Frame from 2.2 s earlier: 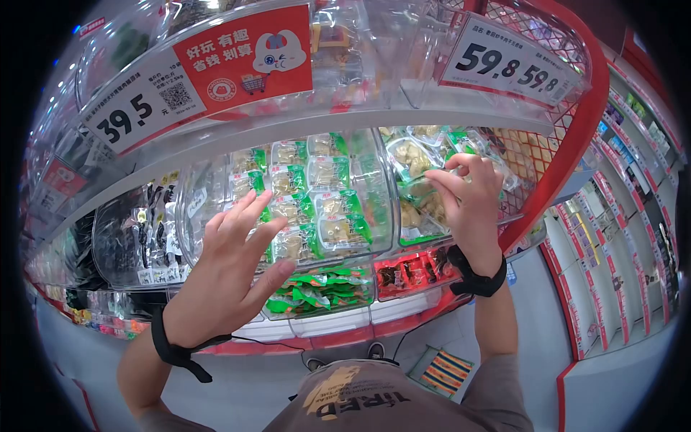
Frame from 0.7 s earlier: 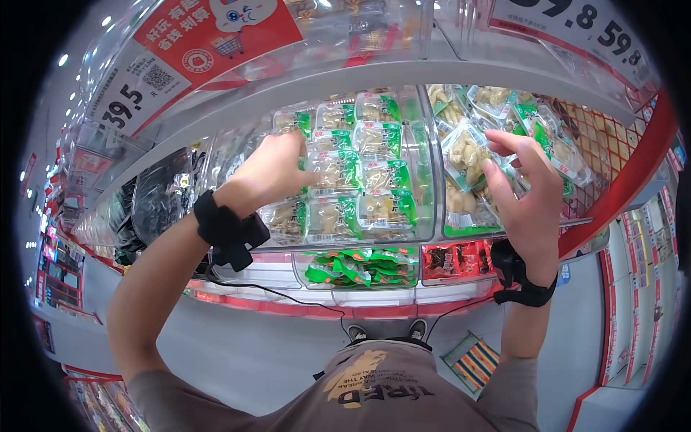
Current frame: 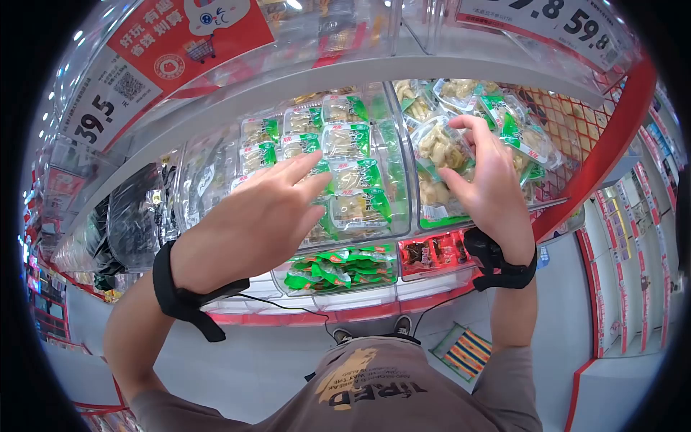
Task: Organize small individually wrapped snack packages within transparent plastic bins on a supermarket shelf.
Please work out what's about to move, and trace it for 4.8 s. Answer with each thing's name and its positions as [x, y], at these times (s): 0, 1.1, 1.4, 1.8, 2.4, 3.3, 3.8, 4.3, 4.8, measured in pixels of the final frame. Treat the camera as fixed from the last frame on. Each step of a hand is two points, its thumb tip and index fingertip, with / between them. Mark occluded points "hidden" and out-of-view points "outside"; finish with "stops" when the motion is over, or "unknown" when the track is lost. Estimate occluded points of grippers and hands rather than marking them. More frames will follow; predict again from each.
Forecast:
clear and green snack packet: [443, 147] [367, 142] [348, 158] [359, 172] stops
clear and green snack packet: hidden hidden hidden hidden hidden [451, 116] [293, 146] [254, 148] [259, 152]
left hand: [314, 209]/[326, 177] [330, 124]/[343, 120] [341, 141]/[344, 142] [353, 175]/[352, 150] [343, 191]/[360, 160] [423, 116]/[403, 106] [275, 121]/[288, 119] [250, 138]/[254, 119] [258, 154]/[270, 154]
right hand: [449, 167]/[458, 123] [457, 188]/[462, 141] [466, 184]/[471, 141] [473, 157]/[475, 131] [431, 184]/[425, 138] [494, 167]/[492, 111] [469, 180]/[459, 116] [470, 181]/[459, 128] [475, 183]/[462, 133]

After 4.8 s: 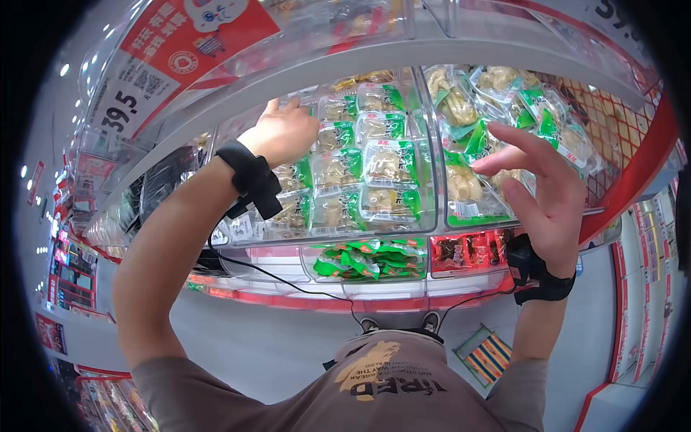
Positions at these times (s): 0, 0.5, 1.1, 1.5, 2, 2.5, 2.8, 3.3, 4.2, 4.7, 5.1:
clear and green snack packet: hidden hidden [489, 143] [489, 142] [477, 112] [484, 116] [386, 112] [335, 125] [344, 133] stops
clear and green snack packet: hidden hidden hidden hidden hidden hidden hidden hidden [485, 124] [485, 98] [454, 112]
left hand: [291, 140]/[303, 141] [296, 136]/[303, 119] [291, 140]/[304, 124] [329, 155]/[345, 128] [365, 132]/[377, 110] [468, 142]/[434, 125] [368, 83]/[389, 95] [330, 112]/[328, 114] [329, 139]/[347, 106] [405, 140]/[418, 127] [444, 90]/[430, 111]
right hand: [506, 182]/[493, 126] [506, 185]/[493, 130] [512, 143]/[508, 118] [485, 161]/[498, 144] [525, 142]/[504, 109] [529, 162]/[517, 113] [514, 185]/[508, 102] [518, 194]/[505, 122] [464, 176]/[465, 146] [523, 134]/[514, 118] [480, 180]/[470, 157]

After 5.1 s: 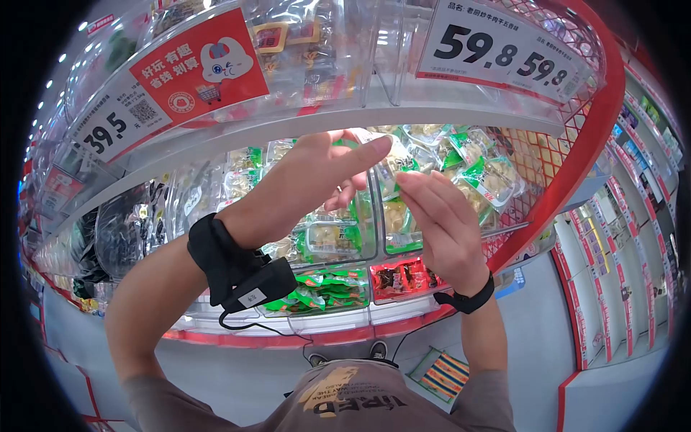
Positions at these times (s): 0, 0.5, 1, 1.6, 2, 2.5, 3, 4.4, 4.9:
clear and green snack packet: [391, 160] [387, 153] [336, 161] [326, 157] [329, 166] stops
clear and green snack packet: hidden hidden hidden [404, 173] [404, 173] [392, 174] [398, 175] hidden [245, 148]
left hand: [385, 145]/[371, 159] [350, 146]/[351, 138] [326, 157]/[339, 163] [322, 152]/[314, 156] [329, 165]/[320, 150] [292, 189]/[309, 161] [315, 166]/[324, 161] [236, 124]/[245, 120] [232, 137]/[239, 128]
right hand: [412, 212]/[403, 195] [416, 214]/[399, 199] [410, 215]/[390, 183] [414, 220]/[397, 181] [428, 193]/[429, 161] [407, 202]/[410, 182] [422, 187]/[424, 175] [436, 215]/[424, 206] [440, 218]/[428, 207]

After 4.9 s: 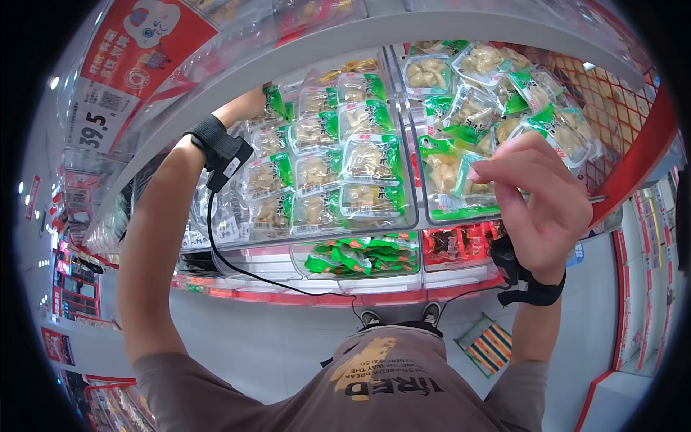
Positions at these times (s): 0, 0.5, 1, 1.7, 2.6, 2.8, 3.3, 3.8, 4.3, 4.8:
clear and green snack packet: [274, 104] [275, 107] [274, 108] [246, 121] stops
clear and green snack packet: hidden hidden hidden [536, 156] [351, 141] [279, 120] [274, 118] hidden hidden hidden
left hand: [257, 95]/[266, 84] [258, 93]/[265, 82] [262, 100]/[267, 91] [315, 180]/[333, 177] [327, 152]/[318, 131] [262, 135]/[273, 116] [268, 104]/[281, 96] [310, 106]/[302, 98] [316, 113]/[306, 103] [288, 108]/[282, 100]
right hand: [501, 180]/[483, 164] [497, 168]/[486, 151] [509, 148]/[502, 133] [564, 153]/[575, 136] [454, 203]/[454, 139] [487, 164]/[493, 105] [483, 171]/[481, 120] [480, 175]/[479, 126] [480, 174]/[480, 127] [480, 173]/[482, 133]

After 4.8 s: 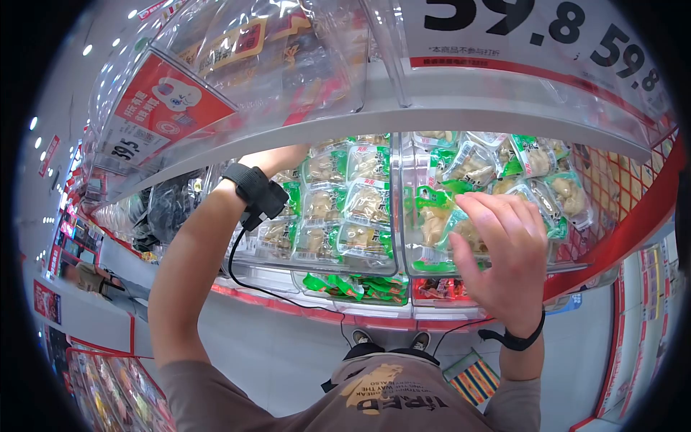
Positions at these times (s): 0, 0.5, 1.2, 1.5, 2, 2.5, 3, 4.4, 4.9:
clear and green snack packet: hidden hidden [536, 159] [540, 159] [408, 202] [295, 161] hidden hidden hidden
left hand: [306, 139]/[302, 128] [337, 146]/[336, 127] [341, 156]/[364, 130] [330, 192]/[361, 162] [350, 259]/[388, 228] [306, 178]/[322, 163] [335, 122]/[339, 122] [310, 278]/[330, 255] [272, 244]/[272, 228]
right hand: [460, 236]/[466, 202] [458, 236]/[465, 204] [486, 212]/[498, 198] [493, 200]/[530, 170] [418, 289]/[424, 247] [435, 251]/[426, 233] [467, 213]/[465, 198] [454, 233]/[447, 217] [441, 259]/[446, 221]

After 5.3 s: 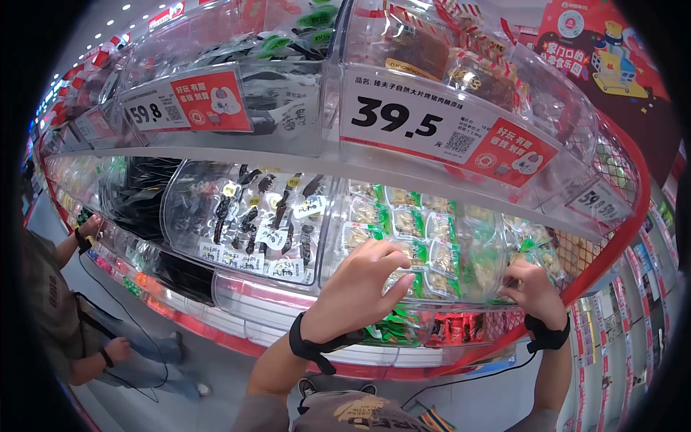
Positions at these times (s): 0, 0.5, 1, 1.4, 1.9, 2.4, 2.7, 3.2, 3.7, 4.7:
clear and green snack packet: [502, 272] [535, 259] [469, 276] [399, 259] [404, 262] [406, 263] [418, 253] [428, 235] [370, 250] [376, 244]
left hand: [408, 281]/[404, 268] [409, 280]/[407, 268] [415, 266]/[412, 263] [395, 259]/[388, 238] [395, 258]/[393, 241] [395, 263]/[398, 245] [395, 258]/[406, 231] [319, 282]/[346, 274] [336, 246]/[327, 205] [329, 255]/[323, 212]
right hand: [504, 295]/[503, 279] [542, 266]/[547, 260] [487, 293]/[497, 288] [429, 278]/[428, 265] [423, 266]/[414, 252] [422, 271]/[417, 256] [436, 256]/[433, 246] [446, 241]/[443, 236] [373, 272]/[379, 258] [534, 284]/[536, 278]

